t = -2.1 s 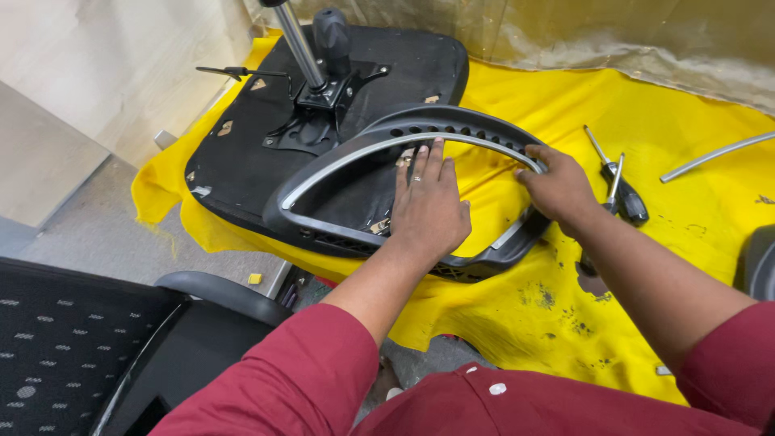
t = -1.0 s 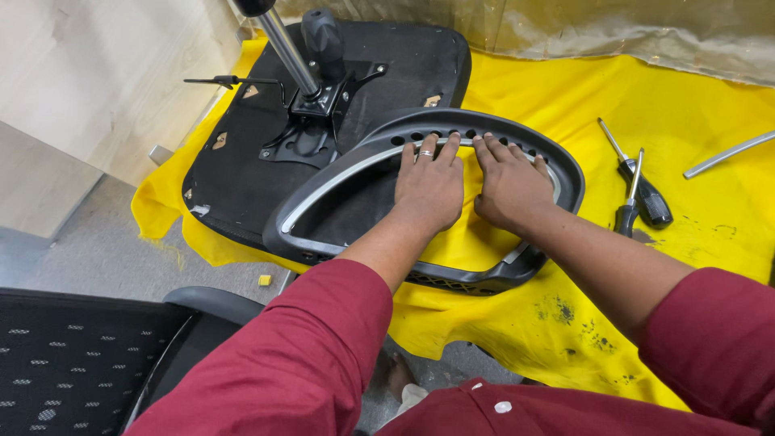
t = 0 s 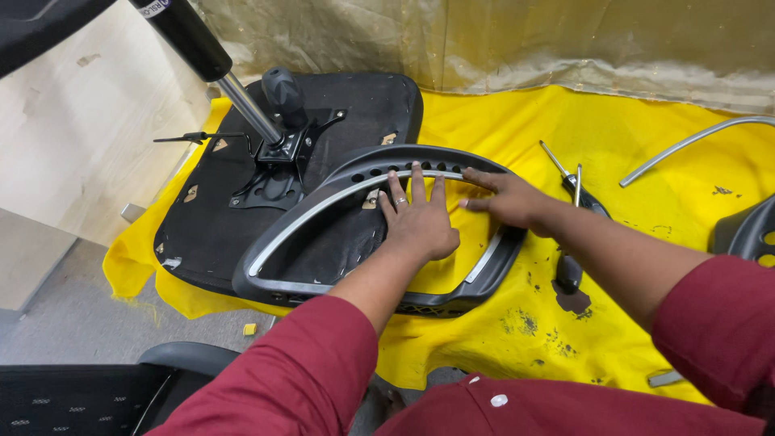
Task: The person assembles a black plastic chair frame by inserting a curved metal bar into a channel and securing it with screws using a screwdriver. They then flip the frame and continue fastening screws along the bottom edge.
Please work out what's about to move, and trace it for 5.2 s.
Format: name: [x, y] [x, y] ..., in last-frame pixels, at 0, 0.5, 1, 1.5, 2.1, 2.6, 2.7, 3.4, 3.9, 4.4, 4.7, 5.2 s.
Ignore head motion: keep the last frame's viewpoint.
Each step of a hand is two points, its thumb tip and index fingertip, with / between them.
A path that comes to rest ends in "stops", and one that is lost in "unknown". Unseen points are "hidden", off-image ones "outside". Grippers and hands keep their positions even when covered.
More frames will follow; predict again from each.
black plastic armrest frame: [381, 162] [392, 156] [400, 155] [405, 104] [467, 132] [460, 28] [464, 36] [376, 119] [379, 127] [394, 129] stops
left hand: [454, 228]/[436, 171] [544, 262]/[495, 241] [526, 253]/[494, 230] [511, 212]/[492, 187] outside [352, 29]/outside [356, 95]/[360, 36] [373, 235]/[353, 201] [383, 253]/[385, 266] [402, 263]/[403, 273] [386, 257]/[388, 268] [403, 261]/[401, 269]
right hand: [469, 206]/[471, 177] [537, 199]/[538, 192] [538, 216]/[533, 216] [494, 210]/[475, 212] [464, 185]/[451, 195] [522, 185]/[525, 165] [538, 173]/[545, 156] [498, 166]/[507, 144] [503, 184]/[493, 173] [474, 242]/[475, 228] [475, 245]/[475, 240] [527, 244]/[525, 234]

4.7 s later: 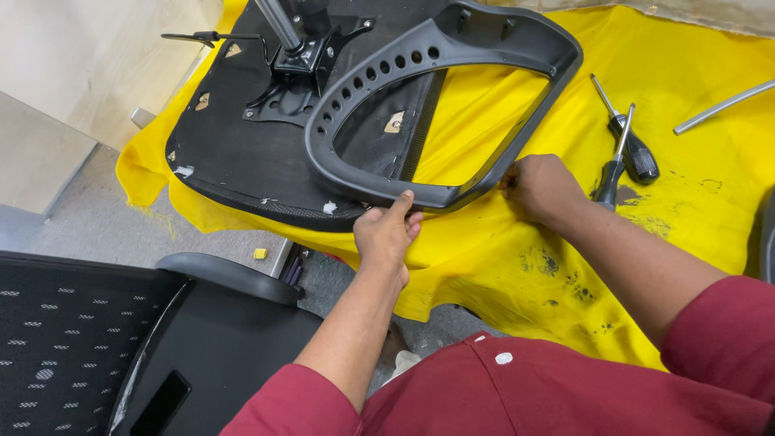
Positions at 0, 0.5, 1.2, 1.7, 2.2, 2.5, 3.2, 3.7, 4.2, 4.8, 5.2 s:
black plastic armrest frame: [430, 48] [430, 42] [438, 38] [437, 30] [443, 23] [450, 6] stops
black-handled screwdriver with thick shaft: [613, 172] [613, 172] [634, 153] [665, 193] [673, 185] [671, 186] [736, 172] outside stops
left hand: [410, 194]/[410, 207] [428, 201]/[425, 209] [422, 180]/[427, 196] [382, 153]/[386, 169] [375, 143]/[365, 132] [420, 168]/[404, 161] [525, 225]/[526, 208] [514, 230]/[512, 214] [510, 232]/[506, 217] [505, 233]/[501, 220] [503, 233]/[500, 220]
right hand: [506, 191]/[506, 185] [566, 194]/[565, 183] [581, 177]/[570, 164] [675, 181]/[667, 171] [666, 201]/[676, 186] [662, 203]/[673, 183] [696, 190]/[699, 183] [659, 181]/[656, 154] [665, 173]/[671, 152] [656, 172]/[659, 173] [676, 209]/[676, 201]

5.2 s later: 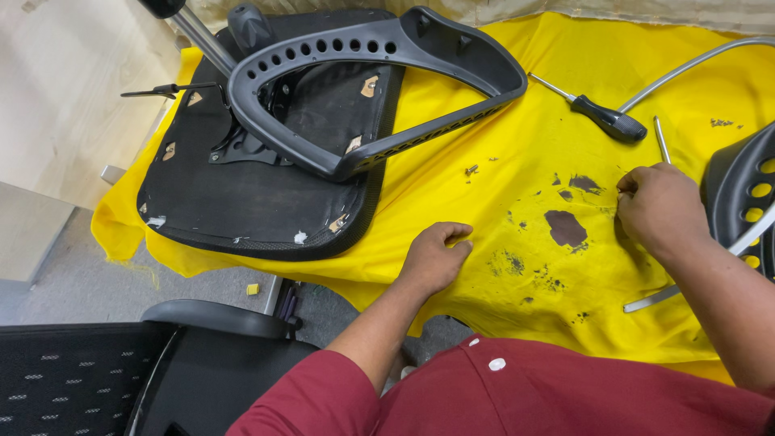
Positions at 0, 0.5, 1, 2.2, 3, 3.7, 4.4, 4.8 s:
black plastic armrest frame: [380, 41] [380, 41] [380, 41] [380, 41] [380, 41] [380, 41] [380, 41] [361, 53]
left hand: [467, 244]/[464, 231] [466, 245]/[464, 231] [466, 246]/[463, 232] [476, 240]/[476, 221] [476, 241]/[477, 224] [475, 241]/[475, 226] [376, 187]/[380, 188] [283, 172]/[269, 172]
right hand: [625, 196]/[624, 189] [613, 195]/[616, 193] [629, 209]/[630, 203] [529, 149]/[525, 151] [612, 207]/[606, 202] [532, 161]/[529, 158] [499, 181]/[502, 177] [494, 174]/[501, 170]

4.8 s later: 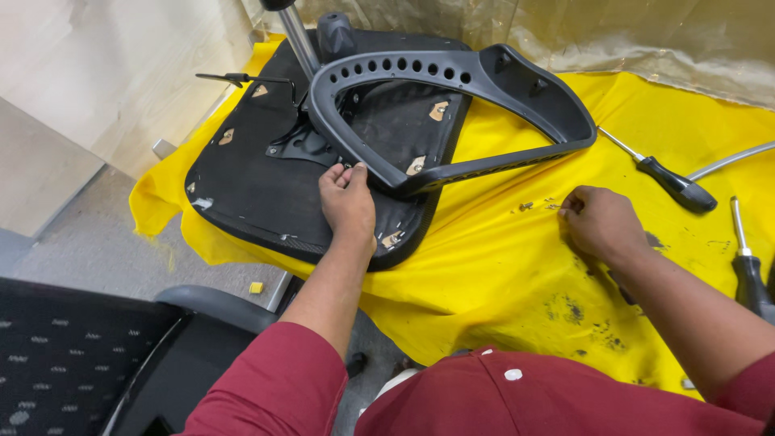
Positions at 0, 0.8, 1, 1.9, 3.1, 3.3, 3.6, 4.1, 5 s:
black plastic armrest frame: [454, 69] [446, 58] [457, 62] [453, 9] [457, 23] stops
small metal screw: hidden hidden hidden [495, 80] [423, 81] [424, 89] [425, 97] [428, 127] [424, 136]
left hand: [361, 166]/[344, 164] [383, 156]/[378, 157] [389, 157]/[383, 156] [383, 145]/[361, 128] [411, 152]/[401, 145] [408, 152]/[404, 150] [407, 153]/[405, 153] stops
right hand: [562, 212]/[568, 210] [561, 213]/[567, 204] [571, 214]/[579, 212] [508, 110]/[510, 108] [422, 121]/[419, 117] [424, 127]/[423, 127] [421, 131]/[423, 134] [429, 151]/[424, 152] [423, 160]/[425, 158]

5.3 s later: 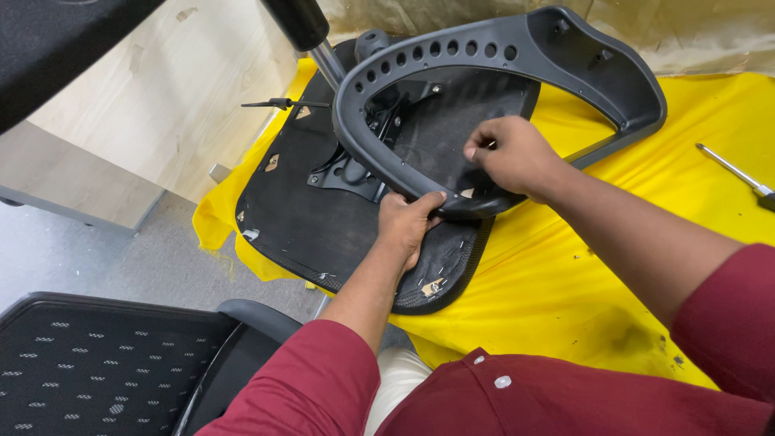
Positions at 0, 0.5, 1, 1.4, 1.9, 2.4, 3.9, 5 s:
black plastic armrest frame: [499, 44] [496, 41] [497, 41] [496, 40] outside outside [738, 23] [757, 14]
black-handled screwdriver with thin shaft: [759, 189] [759, 189] [741, 165] [608, 167] [582, 210] [667, 229] [597, 206] [598, 220]
small metal screw: [455, 199] [455, 199] [455, 199] [455, 199] [455, 199] [455, 199] [455, 199] [587, 130]
left hand: [442, 194]/[438, 191] [441, 188]/[440, 188] [440, 188]/[437, 186] [439, 189]/[431, 184] [458, 179]/[446, 162] [543, 159]/[537, 142] [548, 170]/[537, 153] [564, 174]/[557, 159]
right hand: [468, 155]/[470, 153] [664, 186]/[697, 156] [736, 174]/[745, 170] [626, 139]/[618, 141] [557, 166]/[584, 175] [657, 184]/[691, 195] [584, 238]/[602, 216] [591, 250]/[600, 232]

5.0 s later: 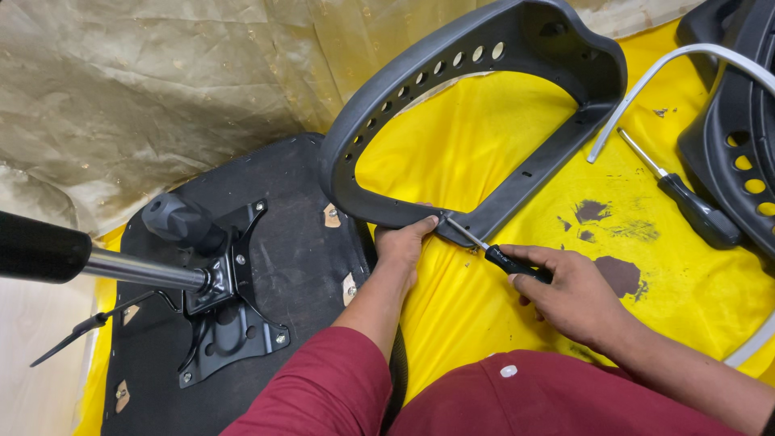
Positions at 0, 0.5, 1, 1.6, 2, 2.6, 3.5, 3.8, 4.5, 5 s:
black-handled screwdriver with thin shaft: [496, 256] [493, 253] [491, 254] [498, 249] [501, 250] [507, 246] [516, 243] stops
left hand: [436, 220]/[421, 210] [436, 221]/[425, 212] [434, 220]/[420, 210] [436, 221]/[426, 211] [439, 221]/[430, 212] [442, 222]/[434, 214] [447, 223]/[438, 216] [449, 224]/[439, 216] [447, 223]/[440, 216] [448, 225]/[442, 222]
right hand: [508, 277]/[500, 254] [505, 274]/[497, 250] [504, 274]/[496, 251] [525, 254]/[505, 250] [525, 287]/[510, 253] [540, 283]/[539, 248] [539, 268]/[548, 246] [549, 274]/[558, 253] [541, 280]/[569, 246] [540, 275]/[565, 251]

